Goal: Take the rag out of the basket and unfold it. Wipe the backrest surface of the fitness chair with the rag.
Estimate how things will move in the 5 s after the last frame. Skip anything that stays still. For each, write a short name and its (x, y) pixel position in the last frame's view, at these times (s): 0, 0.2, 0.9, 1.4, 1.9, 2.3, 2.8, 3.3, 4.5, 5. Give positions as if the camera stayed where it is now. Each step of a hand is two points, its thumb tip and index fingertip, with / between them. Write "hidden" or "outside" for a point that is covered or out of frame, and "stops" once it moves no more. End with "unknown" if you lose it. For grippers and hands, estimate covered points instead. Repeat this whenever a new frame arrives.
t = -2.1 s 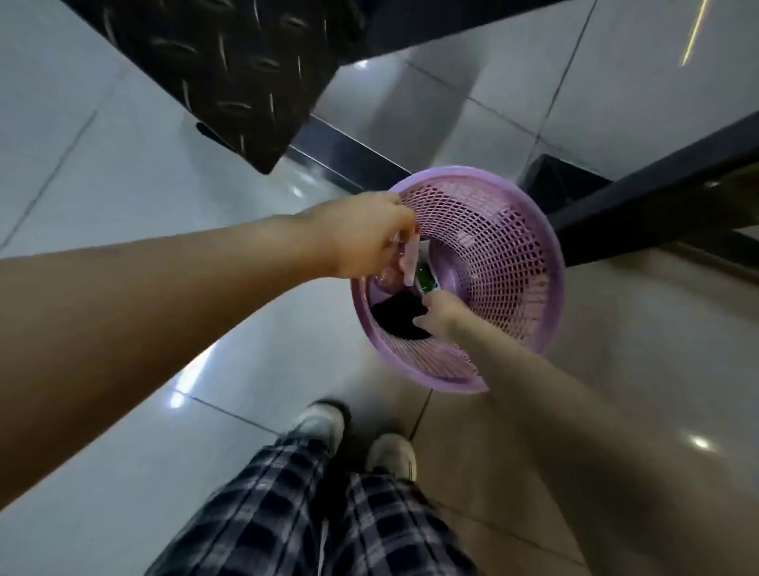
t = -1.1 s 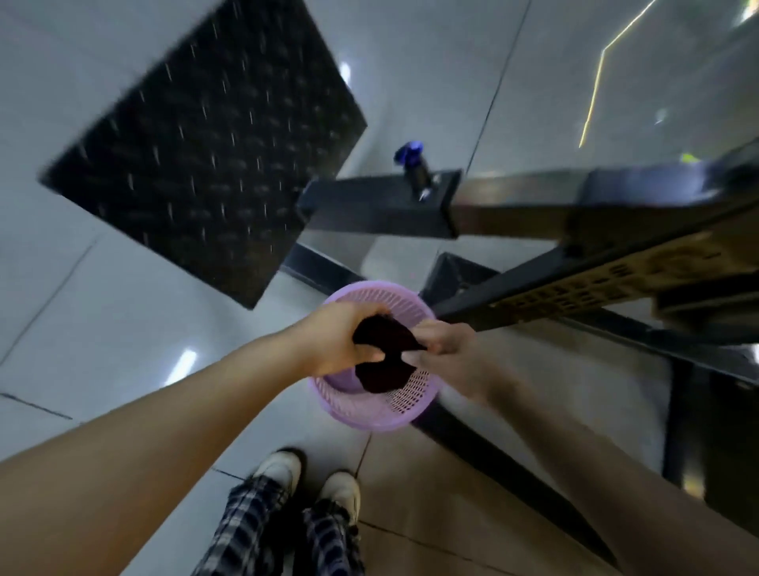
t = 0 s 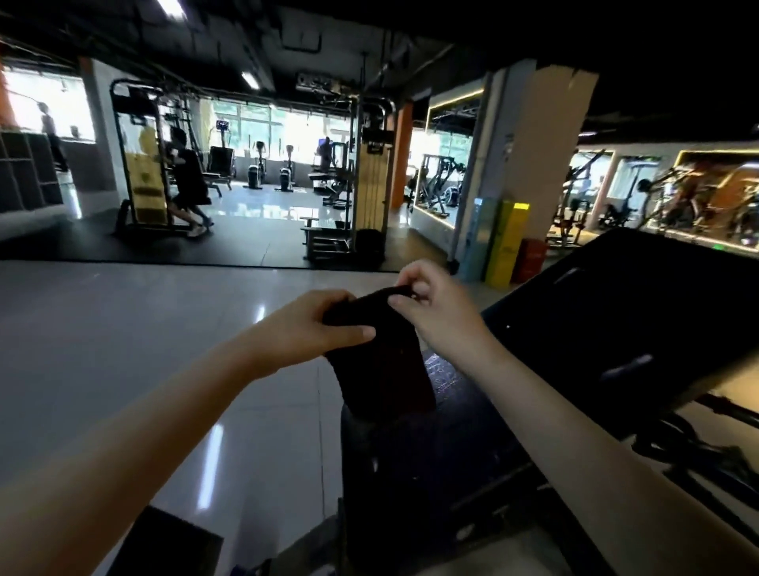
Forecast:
dark maroon rag: (379, 354) (428, 329) (725, 347) (713, 303) (677, 276) (705, 308) (644, 249) (668, 287) (579, 254) (572, 273)
left hand: (374, 330)/(372, 324) (424, 303)/(432, 298) (668, 310)/(677, 310) (688, 301)/(666, 300) (650, 334)/(628, 287) (649, 330)/(615, 285) (651, 330)/(614, 285) (650, 332)/(604, 284) (648, 334)/(590, 285) (606, 330)/(556, 292)
right hand: (386, 298)/(393, 290) (442, 271)/(446, 270) (734, 316)/(730, 305) (702, 281)/(706, 266) (657, 274)/(649, 252) (697, 309)/(679, 279) (622, 254)/(617, 236) (670, 289)/(647, 270) (569, 258)/(559, 245) (571, 274)/(556, 263)

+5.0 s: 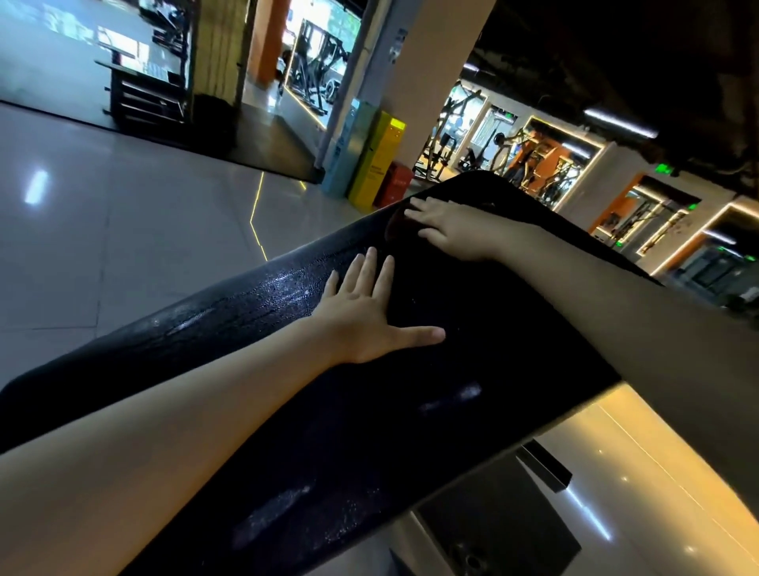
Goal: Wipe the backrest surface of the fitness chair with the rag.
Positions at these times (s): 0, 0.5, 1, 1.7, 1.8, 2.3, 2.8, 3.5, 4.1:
dark maroon rag: (421, 226) (421, 261) (375, 229) (360, 237) (377, 256) (380, 240) (485, 363) (496, 408) (459, 408)
left hand: (441, 338)/(392, 254) (439, 341)/(369, 260) (431, 338)/(358, 260) (408, 363)/(348, 272) (409, 361)/(360, 283) (402, 376)/(377, 296) (396, 435)/(372, 304) (385, 463)/(372, 309) (382, 468)/(366, 317)
right hand: (420, 229)/(406, 205) (424, 265)/(406, 238) (372, 229)/(363, 207) (360, 238)/(350, 215) (377, 260)/(362, 234) (372, 238)/(361, 214) (499, 370)/(460, 325) (496, 416)/(464, 363) (459, 416)/(429, 361)

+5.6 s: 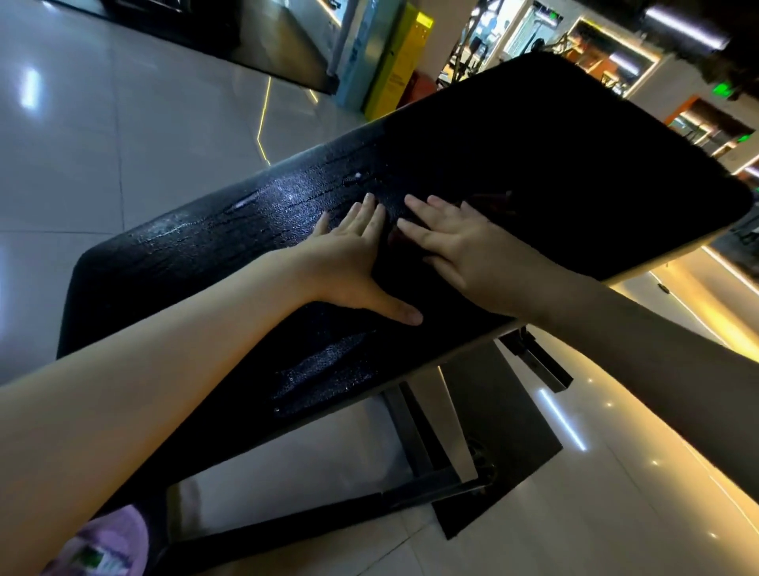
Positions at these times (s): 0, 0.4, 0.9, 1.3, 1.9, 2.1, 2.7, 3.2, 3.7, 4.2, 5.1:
dark maroon rag: (433, 243) (422, 218) (465, 204) (516, 212) (514, 199) (516, 213) (441, 236) (418, 212) (424, 240) (355, 171) (335, 162)
left hand: (417, 322)/(385, 200) (433, 247)/(417, 225) (452, 141)/(470, 117) (491, 130)/(504, 115) (530, 141)/(506, 152) (531, 149)/(524, 145) (416, 207)/(408, 203) (355, 239)/(336, 201) (370, 275)/(345, 202) (376, 273)/(343, 199) (371, 270)/(319, 181)
right hand: (424, 249)/(397, 207) (423, 215)/(401, 182) (476, 181)/(495, 101) (540, 149)/(527, 153) (560, 115)/(548, 126) (539, 142)/(539, 139) (435, 256)/(440, 183) (381, 219)/(376, 170) (422, 267)/(396, 216) (348, 172)/(336, 144) (338, 158)/(322, 136)

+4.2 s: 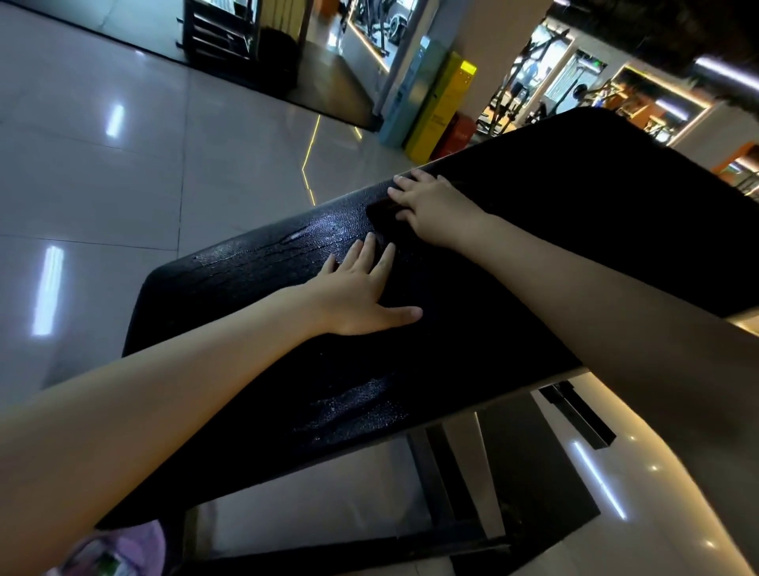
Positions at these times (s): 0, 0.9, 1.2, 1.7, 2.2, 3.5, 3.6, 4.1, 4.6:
dark maroon rag: (403, 211) (384, 202) (393, 209) (419, 243) (371, 203) (383, 201) (384, 200) (411, 266) (382, 233)
left hand: (420, 312)/(391, 238) (416, 308)/(369, 219) (415, 311)/(357, 224) (413, 309)/(355, 224) (411, 306)/(354, 223) (392, 333)/(352, 233) (391, 334)/(352, 231) (382, 345)/(351, 236) (375, 356)/(342, 245)
right hand: (398, 212)/(387, 186) (388, 199)/(374, 178) (396, 204)/(382, 189) (423, 253)/(401, 223) (377, 203)/(368, 191) (381, 200)/(379, 178) (380, 199)/(375, 178) (391, 301)/(385, 263) (376, 248)/(366, 219)

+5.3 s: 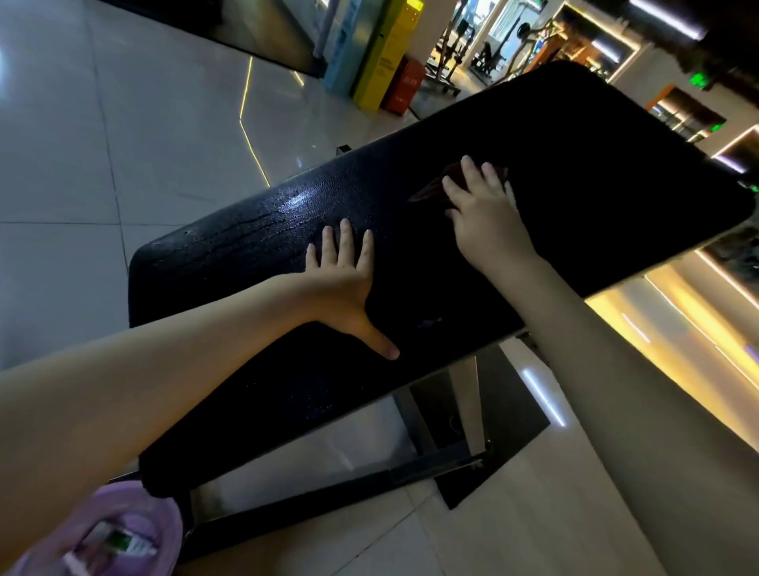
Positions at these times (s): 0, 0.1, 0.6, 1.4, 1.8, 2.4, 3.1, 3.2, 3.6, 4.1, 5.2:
dark maroon rag: (463, 188) (454, 202) (491, 242) (432, 268) (458, 266) (409, 282) (395, 256) (322, 284) (441, 209) (443, 194) (375, 194)
left hand: (393, 360)/(365, 228) (393, 371)/(371, 233) (366, 382)/(372, 237) (317, 409)/(360, 263) (287, 416)/(334, 271) (211, 429)/(278, 292) (215, 437)/(263, 296) (227, 434)/(263, 293) (289, 374)/(263, 263) (317, 359)/(287, 243) (312, 354)/(258, 244)
right hand: (453, 205)/(449, 170) (442, 227)/(436, 194) (498, 280)/(483, 234) (426, 298)/(421, 261) (463, 298)/(450, 258) (411, 321)/(400, 281) (386, 283)/(384, 247) (317, 321)/(314, 295) (438, 232)/(442, 197) (445, 217)/(443, 186) (381, 203)/(370, 186)

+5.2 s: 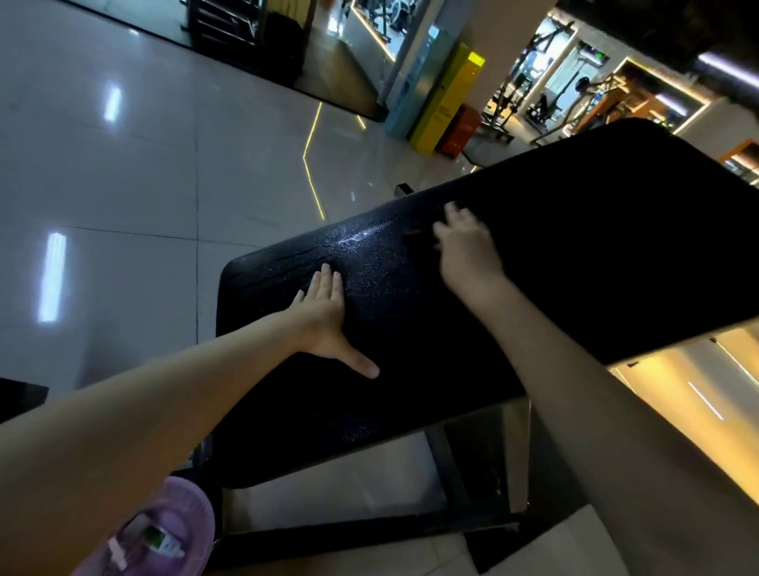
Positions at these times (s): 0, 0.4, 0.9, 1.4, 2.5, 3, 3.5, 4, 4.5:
dark maroon rag: (445, 232) (358, 244) (320, 241) (328, 234) (234, 265) (227, 273) (271, 252) (424, 197) (283, 278)
left hand: (374, 373)/(335, 268) (372, 377)/(327, 272) (372, 374)/(335, 277) (373, 374)/(324, 274) (223, 429)/(218, 323) (226, 424)/(212, 325) (230, 425)/(222, 325) (236, 379)/(256, 276) (190, 342)/(238, 249)
right hand: (450, 240)/(440, 224) (359, 256)/(353, 248) (313, 255)/(312, 248) (326, 244)/(321, 229) (241, 271)/(228, 264) (236, 283)/(227, 277) (279, 258)/(270, 247) (426, 215)/(419, 201) (287, 297)/(275, 281)

